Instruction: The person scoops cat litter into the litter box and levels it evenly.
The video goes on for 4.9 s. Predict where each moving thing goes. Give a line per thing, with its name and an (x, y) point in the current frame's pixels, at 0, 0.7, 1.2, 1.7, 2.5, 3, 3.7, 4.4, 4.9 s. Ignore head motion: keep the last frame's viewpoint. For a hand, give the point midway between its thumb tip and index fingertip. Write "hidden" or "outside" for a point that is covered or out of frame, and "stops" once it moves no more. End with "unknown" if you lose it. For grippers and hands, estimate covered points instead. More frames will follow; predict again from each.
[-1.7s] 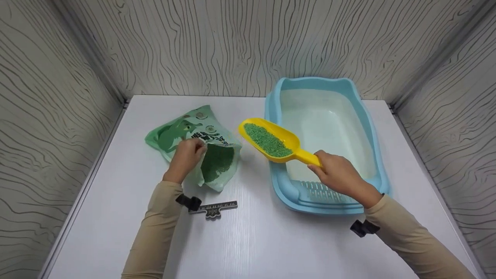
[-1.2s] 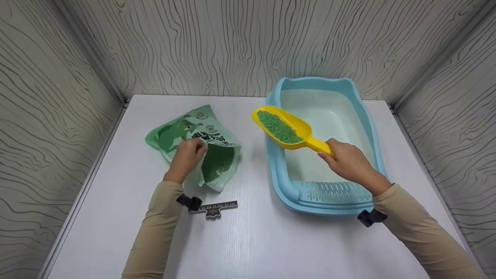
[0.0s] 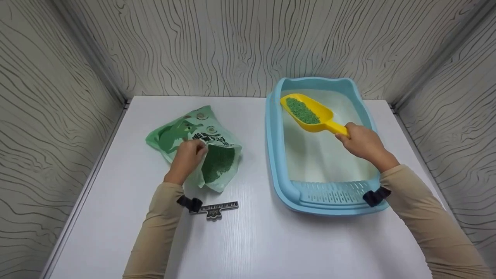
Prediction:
yellow plastic scoop: (312, 115) (309, 117) (306, 118) (303, 117) (301, 111) (302, 107) (302, 106) (306, 112) (311, 115)
right hand: (345, 142) (336, 138) (329, 136) (327, 133) (327, 127) (328, 122) (329, 120) (336, 133) (337, 138)

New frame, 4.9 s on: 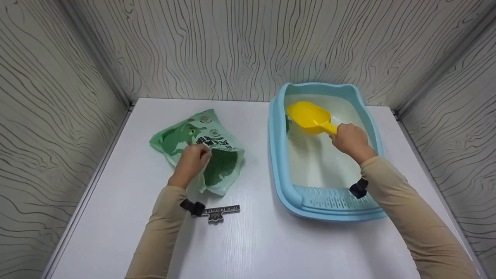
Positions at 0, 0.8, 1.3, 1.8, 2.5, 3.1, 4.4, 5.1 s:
yellow plastic scoop: (314, 120) (315, 126) (317, 130) (319, 133) (311, 133) (287, 148) (254, 180) (251, 185)
right hand: (340, 144) (341, 151) (346, 158) (351, 163) (348, 166) (327, 177) (294, 199) (287, 203)

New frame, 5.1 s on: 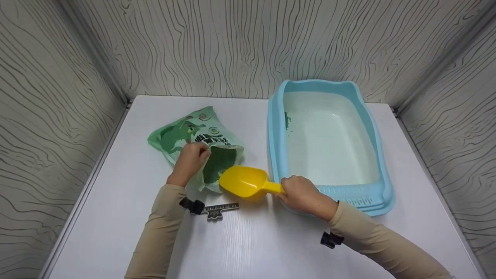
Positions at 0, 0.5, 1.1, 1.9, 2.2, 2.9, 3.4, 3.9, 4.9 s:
yellow plastic scoop: (250, 183) (248, 187) (241, 186) (230, 180) stops
right hand: (286, 201) (284, 203) (274, 205) (258, 201) (255, 200) (251, 201) (251, 202) (254, 204) (257, 209)

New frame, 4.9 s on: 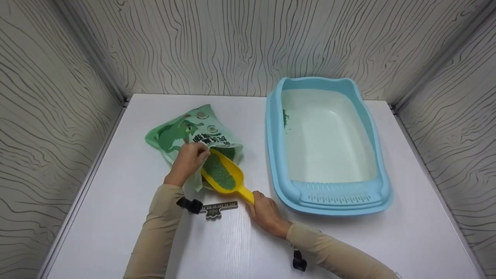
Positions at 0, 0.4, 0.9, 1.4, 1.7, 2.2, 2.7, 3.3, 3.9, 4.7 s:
yellow plastic scoop: (227, 176) (228, 174) (232, 175) (232, 178) (233, 176) (236, 174) (239, 173) (244, 171) (255, 166) (278, 139)
right hand: (256, 207) (257, 206) (261, 206) (262, 211) (262, 211) (268, 208) (275, 202) (287, 191) (301, 179) (323, 158)

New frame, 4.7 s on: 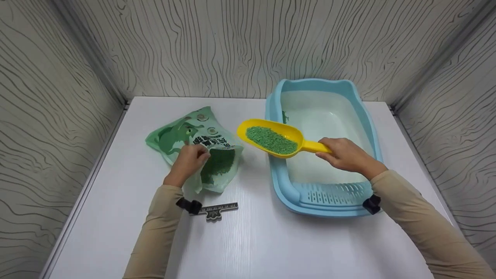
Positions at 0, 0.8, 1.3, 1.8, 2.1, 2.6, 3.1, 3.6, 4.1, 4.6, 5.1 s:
yellow plastic scoop: (278, 140) (307, 123) (316, 120) (316, 121) (317, 124) (313, 124) stops
left hand: (216, 161) (216, 163) (215, 165) (213, 164) (212, 163) (199, 161) (175, 171) (174, 172) (176, 172) (175, 174) (175, 179)
right hand: (323, 159) (344, 147) (350, 146) (349, 147) (347, 148) (340, 146) (338, 145) (337, 143) stops

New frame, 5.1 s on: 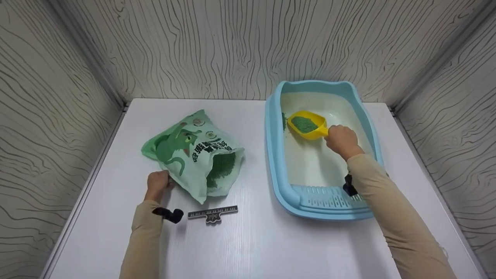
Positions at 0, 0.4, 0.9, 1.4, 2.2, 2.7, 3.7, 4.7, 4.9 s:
yellow plastic scoop: (311, 126) (310, 125) (310, 125) (311, 124) (314, 123) (310, 117) (312, 110) stops
left hand: (175, 182) (179, 189) (184, 187) (178, 182) unknown
right hand: (335, 144) (334, 144) (336, 143) (337, 142) (338, 140) (336, 134) (338, 126) (339, 129) (339, 133)

